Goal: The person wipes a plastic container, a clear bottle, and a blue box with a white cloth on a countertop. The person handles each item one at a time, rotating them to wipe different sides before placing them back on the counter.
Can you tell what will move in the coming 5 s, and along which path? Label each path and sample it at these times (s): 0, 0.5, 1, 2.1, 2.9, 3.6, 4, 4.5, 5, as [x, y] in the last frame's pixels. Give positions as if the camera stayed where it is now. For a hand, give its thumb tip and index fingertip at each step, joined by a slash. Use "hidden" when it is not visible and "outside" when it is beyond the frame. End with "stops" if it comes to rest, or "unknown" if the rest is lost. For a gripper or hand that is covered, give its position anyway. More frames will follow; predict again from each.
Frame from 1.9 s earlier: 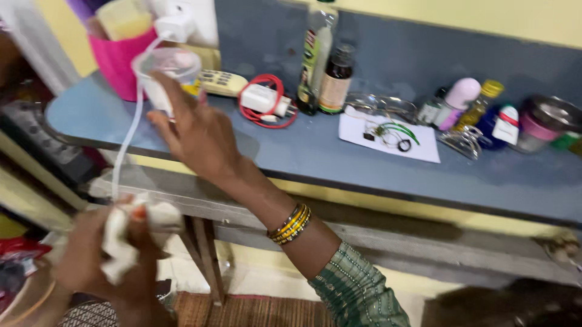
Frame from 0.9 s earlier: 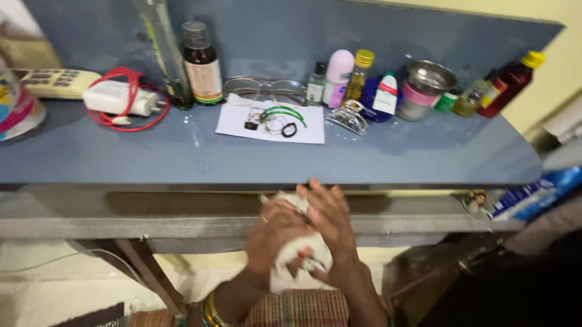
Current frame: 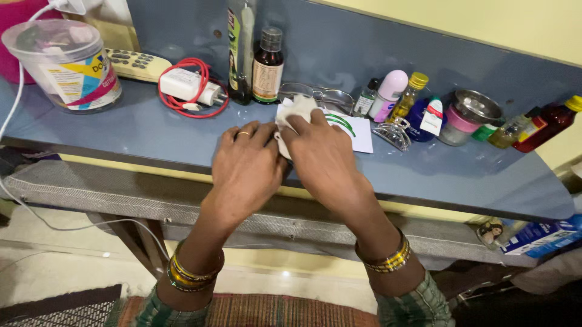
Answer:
white cloth: [295, 118] [374, 235] [448, 265] [337, 277] [439, 229] [470, 259] [499, 284] [371, 270] [245, 186]
clear oil bottle with blue cap: [491, 233] [491, 233] [491, 233] [491, 233] [501, 210] [514, 234] [541, 267] [478, 176] [292, 86]
left hand: [282, 157]/[277, 139] [280, 159]/[280, 130] [390, 248]/[396, 211] [349, 272]/[343, 260] [460, 225]/[463, 204] [492, 248]/[491, 222] [517, 291]/[503, 253] [405, 232]/[392, 177] [274, 146]/[253, 103]
right hand: [299, 149]/[288, 131] [404, 267]/[380, 243] [470, 285]/[471, 268] [375, 296]/[370, 276] [479, 248]/[492, 244] [493, 260]/[503, 254] [510, 289]/[508, 281] [442, 221]/[445, 202] [307, 143]/[312, 114]

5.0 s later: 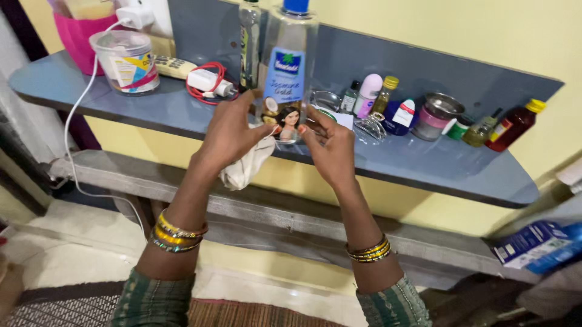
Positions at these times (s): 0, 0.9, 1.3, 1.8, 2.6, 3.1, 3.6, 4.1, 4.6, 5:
white cloth: [247, 163] [257, 178] [308, 218] outside outside outside outside outside outside [327, 1]
clear oil bottle with blue cap: [286, 77] [293, 66] [293, 66] [288, 61] [285, 63] [287, 65] [284, 65] [287, 67] [282, 71] [281, 64]
left hand: [273, 130]/[258, 95] [247, 137]/[236, 142] [284, 189]/[281, 167] [316, 111]/[248, 46] [306, 125]/[254, 65] [306, 125]/[248, 61] [294, 129]/[260, 75] [299, 123]/[262, 74] [299, 113]/[267, 81] [288, 109]/[275, 90]
right hand: [302, 130]/[307, 107] [317, 144]/[335, 122] [299, 221]/[296, 198] outside outside outside outside outside outside outside

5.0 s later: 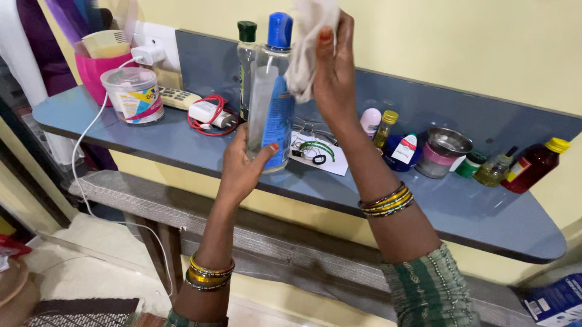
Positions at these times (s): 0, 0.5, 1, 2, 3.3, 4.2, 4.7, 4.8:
white cloth: [309, 45] [308, 71] [282, 47] [278, 56] [314, 167] [317, 162] [265, 152] [268, 161]
clear oil bottle with blue cap: [271, 102] [274, 104] [274, 114] [274, 117] [275, 107] [274, 109] [270, 99] [271, 99]
left hand: [277, 145]/[266, 126] [281, 151]/[268, 131] [286, 155]/[268, 131] [287, 160]/[261, 125] [232, 129]/[241, 114] [243, 128]/[257, 126] [248, 138]/[256, 132] [253, 140]/[249, 125]
right hand: [323, 36]/[324, 10] [312, 48]/[303, 42] [272, 39]/[275, 14] [272, 51]/[291, 27] [328, 166]/[319, 139] [329, 157]/[341, 132] [263, 158]/[297, 106] [259, 170]/[292, 120]

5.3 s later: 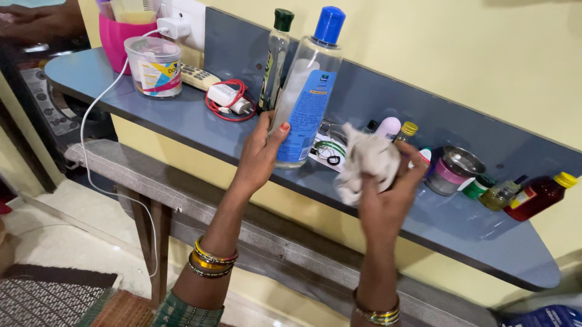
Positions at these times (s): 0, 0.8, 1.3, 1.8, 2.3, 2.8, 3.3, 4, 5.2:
white cloth: [367, 163] [321, 43] [326, 42] [328, 46] [330, 58] [335, 58] [322, 64] [319, 68] [327, 77]
clear oil bottle with blue cap: [305, 100] [304, 104] [301, 104] [309, 112] [310, 107] [309, 107] [309, 113] [303, 113] [302, 113]
left hand: [285, 123]/[285, 117] [293, 128]/[291, 121] [291, 126]/[292, 120] [303, 122]/[268, 80] [333, 132]/[290, 63] [331, 133]/[290, 62] [333, 135]/[293, 61] [328, 136]/[282, 63] [316, 174]/[274, 100]
right hand: [369, 167]/[400, 143] [330, 36]/[329, 7] [339, 35]/[330, 19] [337, 40]/[334, 20] [350, 39]/[359, 7] [345, 42]/[327, 37] [344, 40]/[326, 25] [333, 48]/[321, 37] [331, 61]/[322, 43]

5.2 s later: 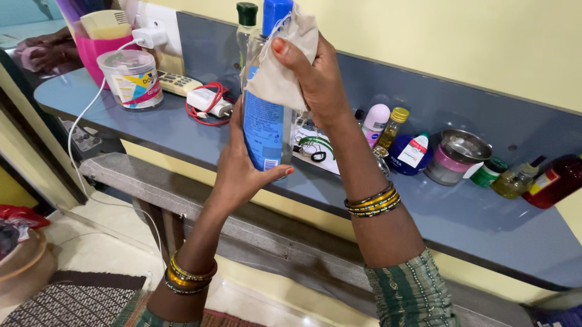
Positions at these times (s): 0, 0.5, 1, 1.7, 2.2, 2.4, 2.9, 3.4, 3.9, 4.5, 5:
white cloth: [284, 65] [282, 64] [292, 62] [293, 62] [321, 30] [251, 40] [259, 33] [230, 17] outside [205, 40] [239, 29]
clear oil bottle with blue cap: [268, 107] [267, 109] [270, 104] [269, 105] [269, 102] [267, 109] [264, 111] [254, 102] [248, 122] [237, 132] [247, 139]
left hand: [292, 171]/[237, 96] [292, 170]/[233, 96] [292, 171]/[236, 98] [290, 171]/[237, 98] [294, 173]/[237, 99] [294, 175]/[236, 101] [278, 155]/[255, 103] [278, 151]/[244, 102] [277, 157]/[240, 103] [268, 156]/[236, 101] [276, 159]/[244, 105]
right hand: [281, 47]/[276, 29] [283, 47]/[277, 25] [305, 38]/[284, 35] [303, 39]/[284, 34] [343, 11]/outside [256, 14]/outside [260, 19]/outside [234, 14]/outside [236, 40]/[232, 40] [201, 73]/[202, 42] [225, 67]/[217, 45]

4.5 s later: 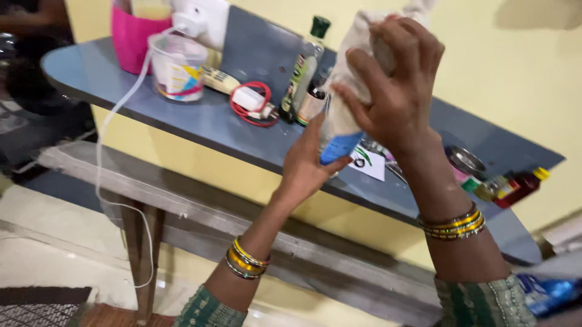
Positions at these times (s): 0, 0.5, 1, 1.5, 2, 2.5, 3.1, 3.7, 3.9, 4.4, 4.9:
white cloth: [356, 64] [376, 59] [384, 62] [364, 66] [376, 60] [380, 61] [375, 76] [402, 87] [379, 67] [374, 82] [393, 79]
clear oil bottle with blue cap: [342, 138] [341, 144] [341, 143] [348, 129] [348, 129] [350, 131] [348, 133] [359, 110] [356, 118] [353, 119] [357, 101]
left hand: [350, 160]/[324, 110] [352, 163]/[322, 113] [353, 162]/[319, 114] [354, 164]/[324, 116] [352, 164]/[325, 114] [353, 166]/[327, 113] [353, 160]/[329, 117] [348, 63]/[343, 22] [365, 59]/[379, 22] [350, 76]/[364, 37] [373, 90]/[364, 35]
right hand: [337, 88]/[354, 65] [345, 84]/[352, 67] [347, 85]/[358, 64] [363, 53]/[377, 38] [375, 51]/[383, 39] [381, 52]/[388, 40] [381, 71]/[403, 39] [403, 89]/[430, 58] [367, 70]/[391, 40] [370, 86]/[389, 60] [394, 78]/[403, 54]

